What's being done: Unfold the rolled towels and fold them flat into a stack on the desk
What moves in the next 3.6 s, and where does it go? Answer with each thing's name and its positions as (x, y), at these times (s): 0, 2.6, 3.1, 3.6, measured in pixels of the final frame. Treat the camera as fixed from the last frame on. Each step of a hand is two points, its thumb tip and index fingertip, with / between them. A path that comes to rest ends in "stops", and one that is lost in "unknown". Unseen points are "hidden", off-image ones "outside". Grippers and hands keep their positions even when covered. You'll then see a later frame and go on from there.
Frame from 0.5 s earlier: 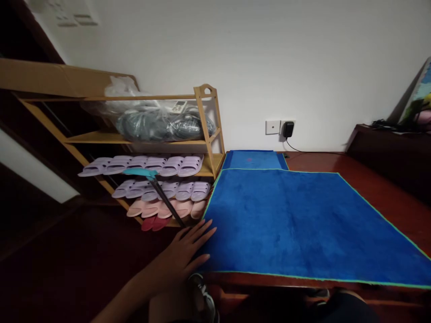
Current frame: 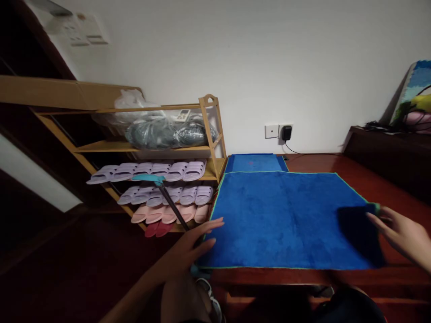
blue towel with green trim: (290, 218) (258, 216) (254, 218) (253, 219)
right hand: (362, 215)/(370, 218) (231, 254)/(224, 249) (218, 260)/(211, 255) (209, 263)/(210, 268)

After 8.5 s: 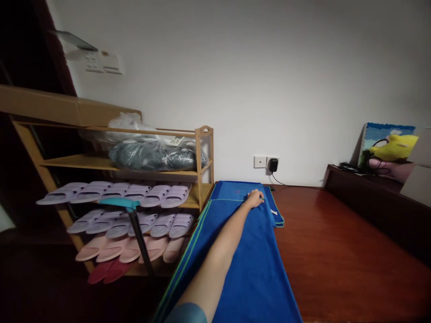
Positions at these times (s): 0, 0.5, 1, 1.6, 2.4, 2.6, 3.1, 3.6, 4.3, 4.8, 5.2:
blue towel with green trim: hidden (254, 246) (267, 192) (241, 246) (244, 245) (246, 252) (251, 289) (256, 273) (253, 220) (251, 213) (254, 219)
stack of folded blue towels: (239, 190) (239, 190) (239, 190) (239, 190) (239, 190) (239, 190) (242, 215) (239, 202) (239, 202) hidden hidden

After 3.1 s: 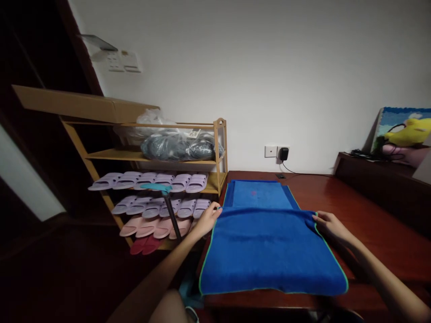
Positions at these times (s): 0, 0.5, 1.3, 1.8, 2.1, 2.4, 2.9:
blue towel with green trim: (269, 251) (277, 234) (276, 192) (272, 189) (270, 198) (267, 205) (265, 213)
stack of folded blue towels: (260, 195) (260, 182) (260, 182) hidden hidden hidden hidden
left hand: (222, 208)/(220, 210) (217, 183)/(212, 182) (205, 156)/(197, 152) (205, 144)/(197, 143) (223, 159)/(220, 159) (229, 166)/(225, 167) (237, 182)/(232, 174)
right hand: (313, 215)/(318, 222) (345, 195)/(345, 202) (368, 167)/(365, 170) (359, 151)/(357, 155) (316, 166)/(318, 170) (305, 172)/(304, 175) (286, 185)/(288, 182)

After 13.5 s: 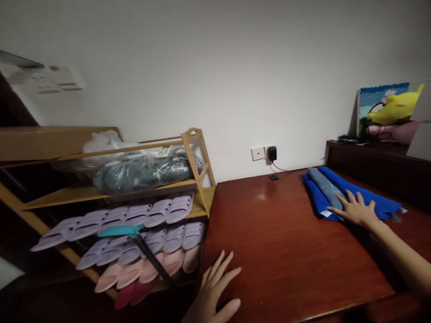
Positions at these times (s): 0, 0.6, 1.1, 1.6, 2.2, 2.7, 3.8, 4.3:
bunch of rolled blue and grey towels: (343, 193) (372, 202) stops
small plain blue towel: hidden (357, 191) (349, 177) (279, 245) (278, 259) (273, 260) (269, 287) (273, 297)
left hand: (232, 301)/(241, 270) (231, 294)/(241, 270) (230, 296)/(240, 272) (238, 300)/(244, 270) outside/(289, 281) (267, 319)/(277, 287) (210, 296)/(225, 286) (205, 322)/(232, 291)
right hand: (329, 208)/(336, 194) (364, 204)/(370, 195) (355, 179)/(356, 170) (306, 293)/(287, 266) (324, 206)/(324, 195) (332, 205)/(326, 193) (330, 270)/(319, 267) (337, 300)/(319, 279)

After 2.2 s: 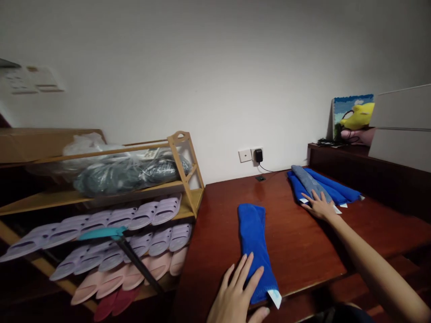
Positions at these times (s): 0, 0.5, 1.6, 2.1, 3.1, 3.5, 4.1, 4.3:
small plain blue towel: (256, 249) (251, 251) (245, 273) (249, 282) (253, 278) (251, 245) (246, 246) (246, 246)
left hand: (257, 308)/(264, 267) (243, 302)/(253, 273) (190, 285)/(205, 275) (185, 309)/(211, 278) (191, 319)/(220, 295) (213, 233)/(218, 233) (229, 243)/(235, 227) (231, 245)/(234, 228)
right hand: (302, 202)/(303, 192) (308, 201)/(303, 190) (299, 255)/(290, 254) (303, 280)/(290, 263) (319, 275)/(301, 265) (280, 209)/(276, 207) (260, 242)/(258, 230) (264, 253)/(258, 242)

